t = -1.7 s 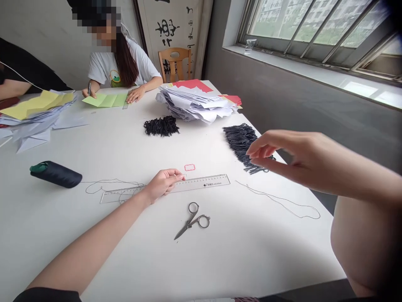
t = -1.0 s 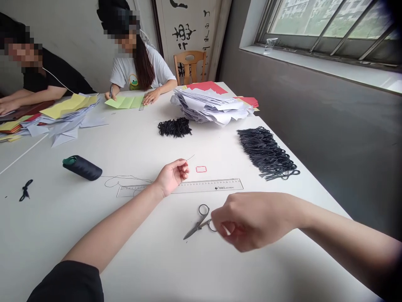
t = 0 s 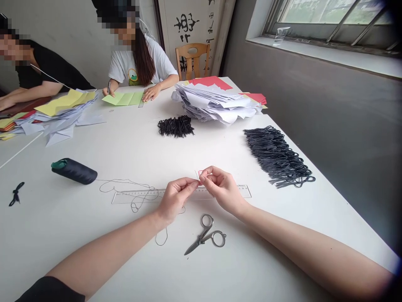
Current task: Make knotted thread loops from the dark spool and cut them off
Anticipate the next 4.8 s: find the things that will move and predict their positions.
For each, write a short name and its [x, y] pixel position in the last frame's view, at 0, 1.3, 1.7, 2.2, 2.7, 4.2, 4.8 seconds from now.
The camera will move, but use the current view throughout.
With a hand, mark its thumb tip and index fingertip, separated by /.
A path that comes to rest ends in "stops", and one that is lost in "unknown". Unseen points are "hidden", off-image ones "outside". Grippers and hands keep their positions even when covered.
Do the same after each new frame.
length of dark thread: [162, 232] [163, 230] [166, 223] stops
right hand: [200, 176]/[203, 181] [196, 179]/[195, 191] [197, 179]/[192, 189] [199, 178]/[196, 194] [198, 178]/[196, 184] [198, 176]/[197, 185] [197, 176]/[195, 179]

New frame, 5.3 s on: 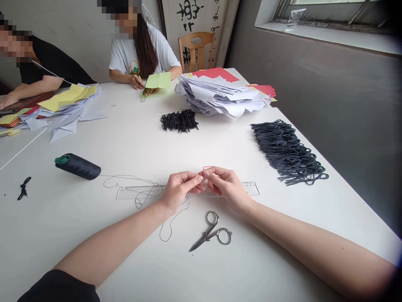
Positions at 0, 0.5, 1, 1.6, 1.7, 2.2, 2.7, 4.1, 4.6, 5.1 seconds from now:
length of dark thread: [169, 221] [169, 222] [169, 222] [169, 222] [169, 222] [169, 222] [169, 222] [243, 158] [254, 178] [238, 193]
left hand: [203, 176]/[205, 181] [205, 177]/[205, 183] [205, 177]/[206, 183] [203, 175]/[204, 181] [203, 175]/[204, 181] [205, 177]/[204, 183] [205, 178]/[205, 183] [206, 181]/[205, 186] [210, 189]/[206, 193] [220, 204]/[224, 174]

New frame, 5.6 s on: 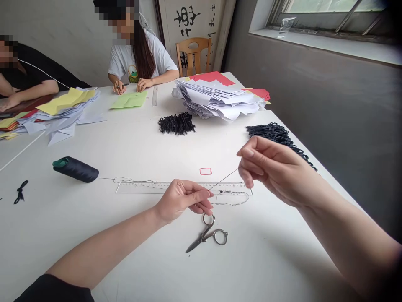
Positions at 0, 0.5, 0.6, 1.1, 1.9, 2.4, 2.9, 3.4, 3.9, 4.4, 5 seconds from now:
metal scissors: [204, 236] [204, 236] [204, 236] [204, 236] [204, 236] [204, 236] [204, 236] [204, 236] [204, 236] [204, 236] [208, 247]
length of dark thread: [223, 180] [228, 165] [225, 166] [217, 177] [215, 181] [216, 175] [221, 166] [212, 183] [219, 164] [220, 163] [222, 170]
left hand: [211, 192]/[211, 199] [205, 191]/[203, 198] [205, 190]/[203, 197] [205, 191]/[205, 198] [197, 191]/[203, 184] [207, 196]/[220, 185] [202, 195]/[190, 213] [216, 190]/[218, 190] [207, 187]/[208, 194] [206, 187]/[207, 192] [203, 184]/[204, 190]
right hand: [245, 148]/[251, 161] [285, 112]/[287, 122] [250, 135]/[252, 142] [206, 190]/[196, 178] [237, 164]/[233, 168] [231, 164]/[225, 168] [244, 146]/[243, 148] [225, 180]/[219, 185] [234, 149]/[235, 152] [236, 148]/[237, 152] [224, 233]/[218, 235]

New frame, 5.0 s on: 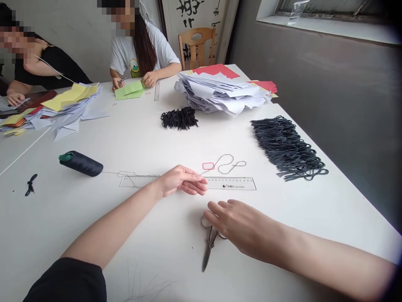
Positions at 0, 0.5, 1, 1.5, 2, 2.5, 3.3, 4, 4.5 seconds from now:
metal scissors: [210, 239] [217, 253] [204, 242] [199, 238] [202, 236] [207, 233] [211, 207] stops
right hand: [226, 226]/[220, 227] [218, 235]/[217, 240] [219, 238]/[217, 234] [211, 240]/[212, 231] [222, 235]/[220, 233] [221, 223]/[224, 231] [203, 215]/[236, 227] [204, 212]/[230, 228] [209, 213]/[232, 223]

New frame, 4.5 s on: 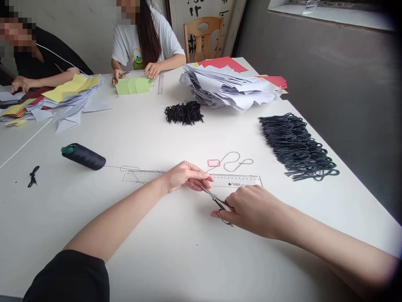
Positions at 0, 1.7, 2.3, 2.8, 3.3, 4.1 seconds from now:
metal scissors: [219, 202] [210, 223] stops
length of dark thread: [231, 161] [231, 160] [251, 173] [318, 228] [401, 281] outside
left hand: [211, 175]/[213, 181] [214, 178]/[218, 179] [216, 179]/[209, 182] [162, 127]/[162, 129] [127, 113]/[127, 117] [182, 143]/[177, 151]
right hand: [215, 211]/[239, 222] [210, 180]/[207, 184] [331, 176]/[328, 183] unknown

